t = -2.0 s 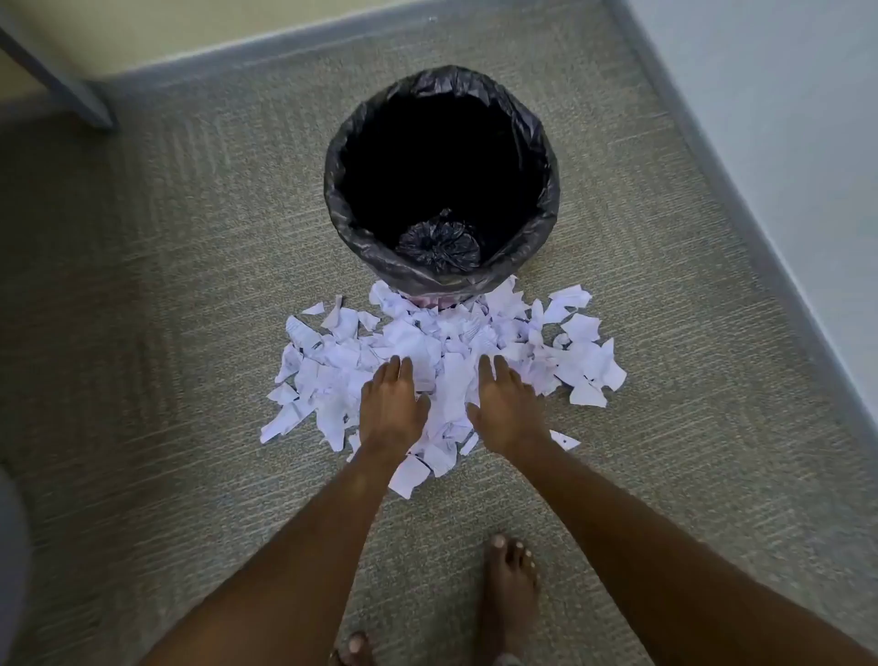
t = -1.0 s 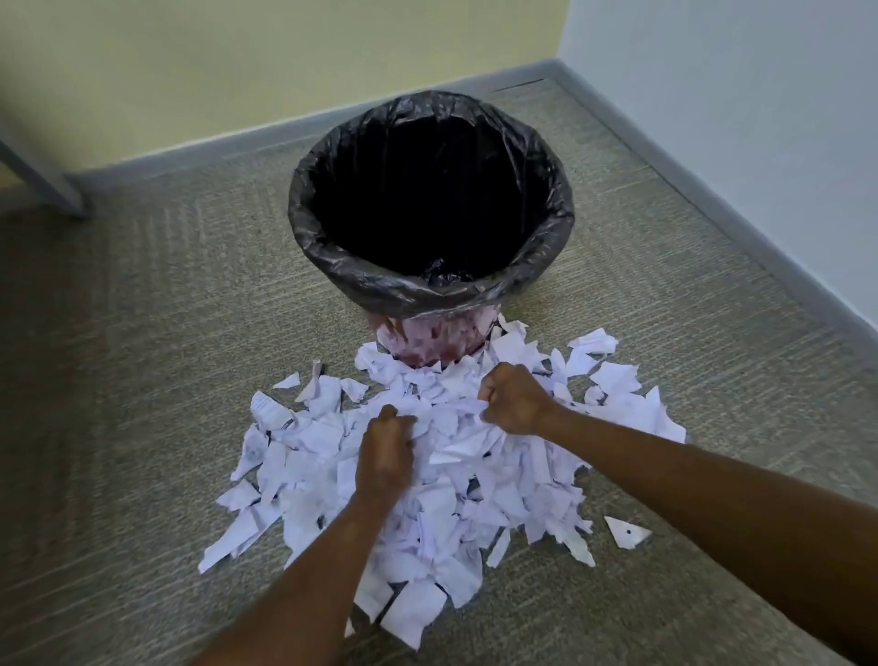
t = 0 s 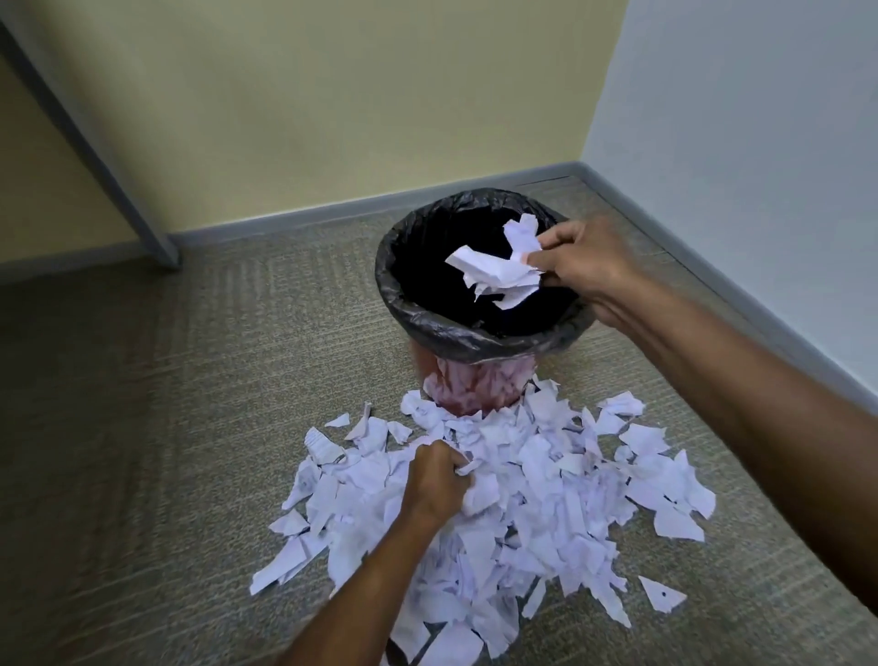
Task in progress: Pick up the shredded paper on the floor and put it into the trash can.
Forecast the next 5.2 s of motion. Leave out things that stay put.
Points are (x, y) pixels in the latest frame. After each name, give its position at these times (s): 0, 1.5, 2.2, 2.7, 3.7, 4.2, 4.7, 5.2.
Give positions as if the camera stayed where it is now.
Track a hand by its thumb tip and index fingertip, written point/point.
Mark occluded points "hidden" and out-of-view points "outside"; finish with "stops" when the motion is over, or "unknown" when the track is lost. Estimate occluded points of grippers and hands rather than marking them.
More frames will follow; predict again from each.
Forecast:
bunch of white paper scraps: hidden (580, 466) (563, 453) (576, 366) (533, 293) hidden hidden hidden
bunch of white paper scraps: hidden hidden (451, 536) (456, 543) (455, 523) (528, 457) (493, 260) hidden
left hand: (465, 478)/(453, 493) (454, 342)/(466, 394) (449, 542)/(450, 516) (438, 526)/(451, 519) (437, 508)/(452, 517) (509, 431)/(509, 425) (487, 261)/(461, 246) (402, 234)/(402, 249)
right hand: (521, 263)/(526, 258) (576, 492)/(589, 441) (556, 468)/(550, 447) (576, 357)/(568, 340) (541, 252)/(543, 246) (586, 282)/(568, 257) (625, 331)/(610, 330) (544, 464)/(546, 454)

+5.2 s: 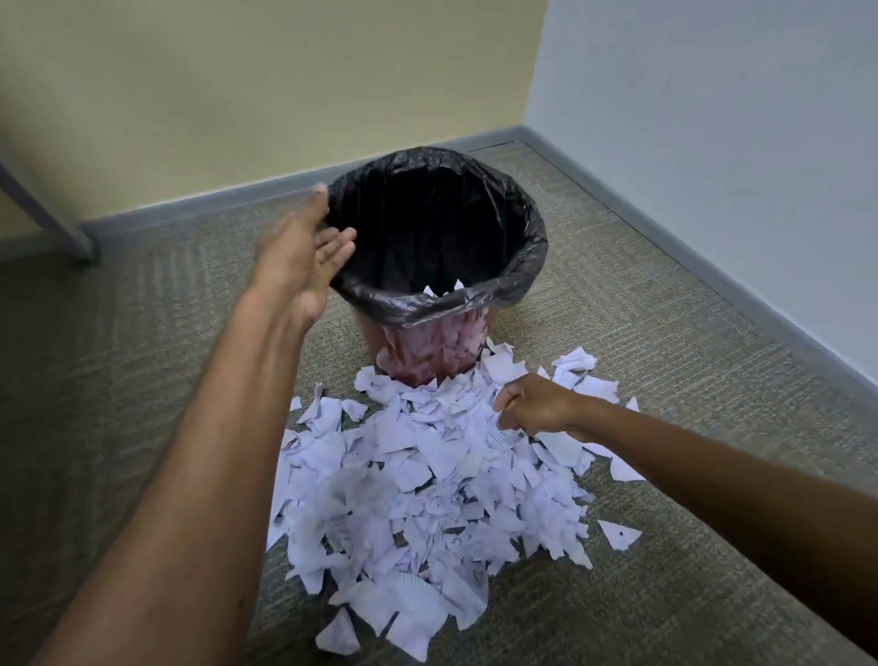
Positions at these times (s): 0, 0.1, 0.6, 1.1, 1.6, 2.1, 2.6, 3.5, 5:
bunch of white paper scraps: hidden hidden (484, 475) (474, 435) (447, 283) (434, 239) hidden hidden hidden
bunch of white paper scraps: hidden hidden (396, 487) (418, 458) (381, 389) (392, 217) hidden hidden hidden
bunch of white paper scraps: hidden hidden hidden hidden hidden hidden hidden (415, 457) (425, 265)
bunch of white paper scraps: hidden hidden hidden hidden hidden hidden hidden (311, 463) (367, 351)
left hand: (322, 191)/(329, 212) (310, 230)/(327, 245) (402, 525)/(392, 466) (411, 479)/(406, 468) (391, 383)/(402, 375) (386, 173)/(386, 198) (300, 301)/(297, 325) (327, 499)/(324, 466) (394, 359)/(397, 352)
right hand: (499, 425)/(501, 415) (492, 437)/(496, 414) (499, 500)/(484, 457) (478, 443)/(475, 429) (456, 303)/(451, 296) (454, 227)/(460, 211) (425, 309)/(408, 313) (441, 491)/(409, 455) (442, 205)/(446, 223)

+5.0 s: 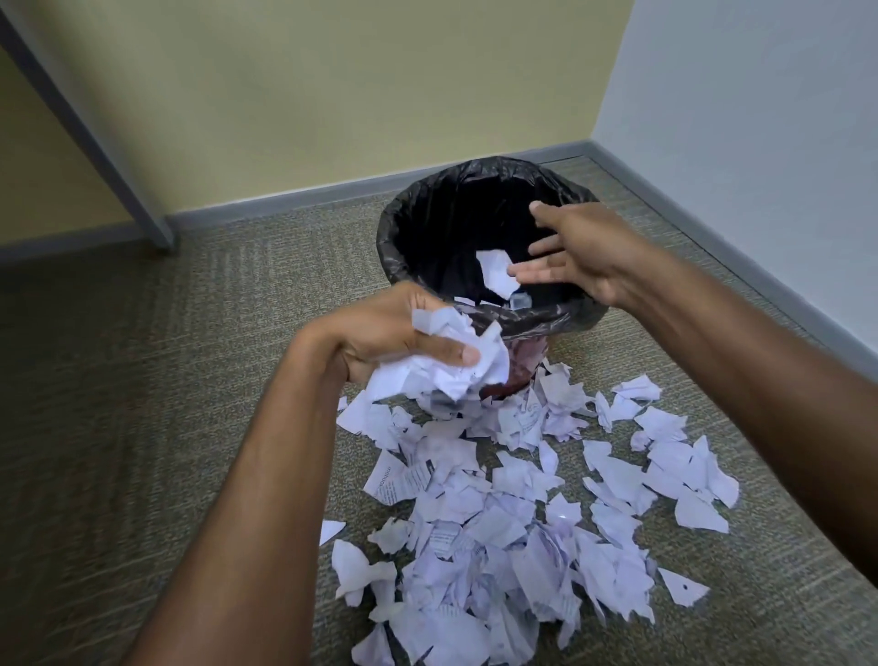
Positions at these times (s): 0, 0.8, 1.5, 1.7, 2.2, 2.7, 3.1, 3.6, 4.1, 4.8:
bunch of white paper scraps: (442, 357) (469, 214) hidden hidden hidden hidden hidden hidden hidden hidden
bunch of white paper scraps: hidden hidden hidden hidden hidden (489, 519) (505, 481) (520, 343) (521, 214) hidden
bunch of white paper scraps: hidden hidden hidden hidden hidden hidden (457, 488) (450, 493) (467, 499) (480, 243)
left hand: (469, 368)/(472, 361) (452, 203)/(460, 183) (511, 245)/(485, 236) (501, 298)/(489, 299) (498, 366)/(498, 364) (453, 475)/(447, 421) (436, 504)/(449, 478) (436, 495)/(442, 475) (473, 521)/(458, 491) (481, 270)/(477, 267)
right hand: (525, 212)/(523, 231) (551, 325)/(538, 334) (537, 318)/(528, 326) (515, 413)/(508, 423) (507, 488)/(502, 455) (527, 548)/(479, 508) (511, 486)/(510, 469) (518, 356)/(506, 341) (520, 205)/(525, 203) (591, 217)/(587, 234)

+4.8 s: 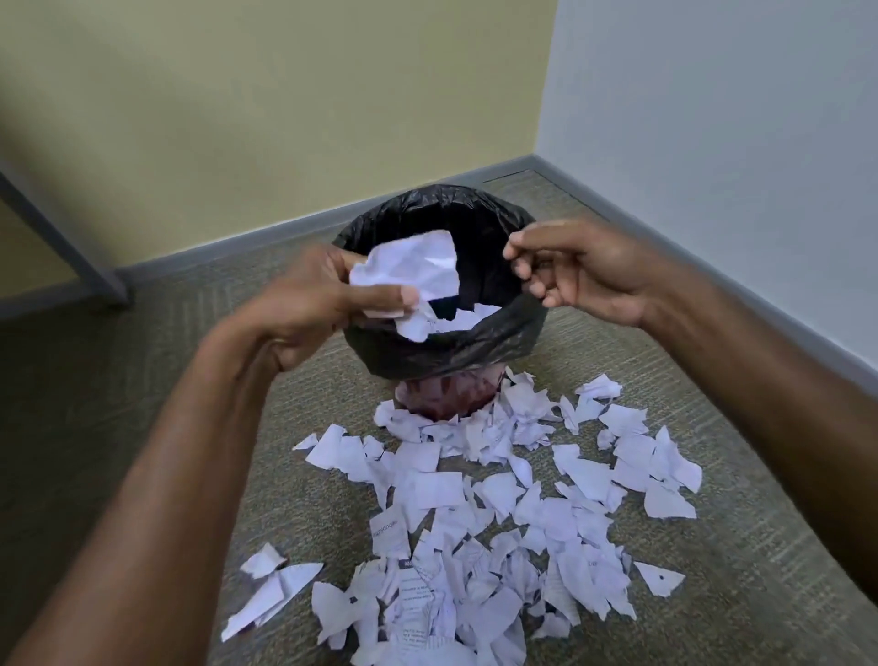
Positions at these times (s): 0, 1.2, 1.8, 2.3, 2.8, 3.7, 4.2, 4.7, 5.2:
bunch of white paper scraps: hidden (540, 497) (521, 503) (523, 434) (483, 302) hidden hidden hidden hidden
bunch of white paper scraps: hidden (440, 525) (452, 528) (444, 464) (420, 469) (406, 237) hidden hidden hidden
bunch of white paper scraps: hidden hidden hidden hidden hidden hidden hidden (484, 442) (470, 466)
bunch of white paper scraps: hidden hidden hidden hidden hidden hidden hidden (385, 471) (443, 495)
left hand: (410, 303)/(409, 300) (466, 563)/(447, 486) (434, 531)/(441, 529) (443, 449)/(445, 440) (431, 457)/(430, 450) (394, 252)/(395, 256) (277, 276)/(287, 301) (407, 473)/(367, 441) (455, 513)/(455, 487)
right hand: (510, 242)/(508, 258) (539, 536)/(532, 454) (529, 504)/(521, 488) (505, 440)/(508, 425) (476, 308)/(471, 293) (499, 269)/(493, 285) (517, 452)/(531, 455) (472, 454)/(483, 403) (491, 485)/(464, 449)

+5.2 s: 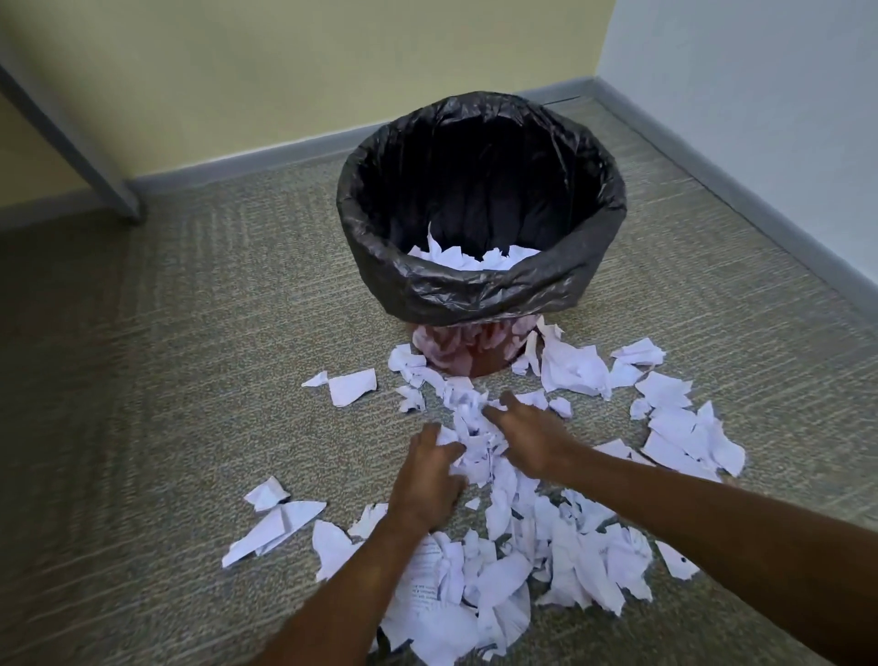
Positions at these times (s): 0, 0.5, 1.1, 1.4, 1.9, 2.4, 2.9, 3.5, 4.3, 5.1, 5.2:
bunch of white paper scraps: (487, 423) (518, 417) (537, 231) (528, 155) (501, 162) hidden hidden hidden hidden hidden hidden
bunch of white paper scraps: (456, 450) (469, 449) (403, 205) (413, 141) (421, 163) hidden hidden hidden hidden hidden hidden
bunch of white paper scraps: hidden hidden (574, 367) (574, 367) (574, 367) (574, 367) (574, 367) (561, 365) (504, 425) (520, 438) (538, 447)
bunch of white paper scraps: hidden hidden hidden hidden hidden hidden hidden (415, 407) (462, 447) (451, 465) (453, 461)
left hand: (467, 470)/(469, 443) (475, 457)/(471, 453) (417, 198)/(417, 192) (420, 130)/(419, 131) (379, 74)/(401, 135) (314, 82)/(360, 109) (366, 374)/(355, 380) (402, 371)/(368, 369) (473, 421)/(471, 417) (446, 467)/(440, 458) (448, 464)/(445, 457)
right hand: (508, 445)/(482, 404) (514, 434)/(515, 424) (534, 244)/(506, 217) (514, 154)/(511, 143) (503, 159)/(512, 142) (557, 128)/(548, 112) (649, 276)/(651, 277) (525, 360)/(549, 328) (500, 456)/(492, 394) (509, 434)/(504, 415) (512, 438)/(509, 417)

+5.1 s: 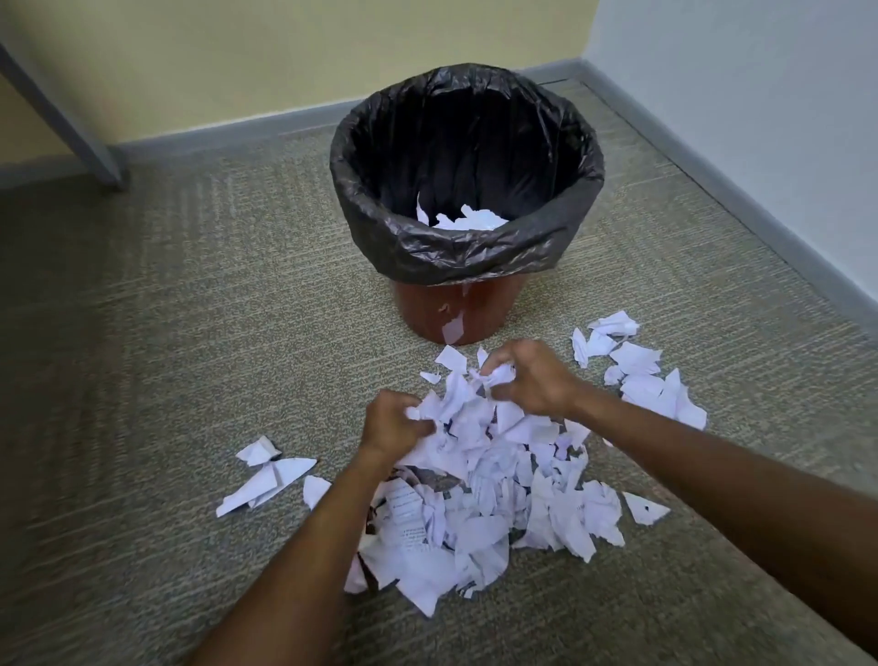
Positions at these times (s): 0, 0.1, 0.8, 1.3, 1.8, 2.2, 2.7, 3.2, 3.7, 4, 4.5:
bunch of white paper scraps: (501, 391) (516, 395) (551, 115) (508, 138) hidden hidden hidden hidden hidden hidden hidden
bunch of white paper scraps: (436, 423) (438, 416) (409, 121) (431, 162) hidden hidden hidden hidden hidden hidden hidden
bunch of white paper scraps: hidden hidden hidden hidden hidden (524, 445) (503, 463) (508, 464) (521, 399) (536, 242) hidden
bunch of white paper scraps: hidden hidden hidden hidden hidden (467, 416) (465, 429) (473, 454) (470, 462) (475, 458) (460, 430)
left hand: (432, 424)/(425, 417) (434, 419)/(431, 412) (404, 110)/(400, 126) (451, 47)/(430, 87) (350, 318)/(349, 349) (455, 390)/(446, 358) (474, 428)/(466, 403) (456, 468)/(465, 456) (465, 480)/(467, 472) (476, 473)/(477, 465) (473, 423)/(478, 410)
right hand: (491, 391)/(487, 375) (493, 391)/(491, 373) (521, 121)/(512, 114) (524, 89)/(519, 105) (534, 396)/(520, 396) (510, 477)/(512, 393) (515, 488)/(495, 452) (524, 463)/(529, 469) (514, 429)/(528, 429) (514, 267)/(501, 248) (505, 149)/(499, 158)

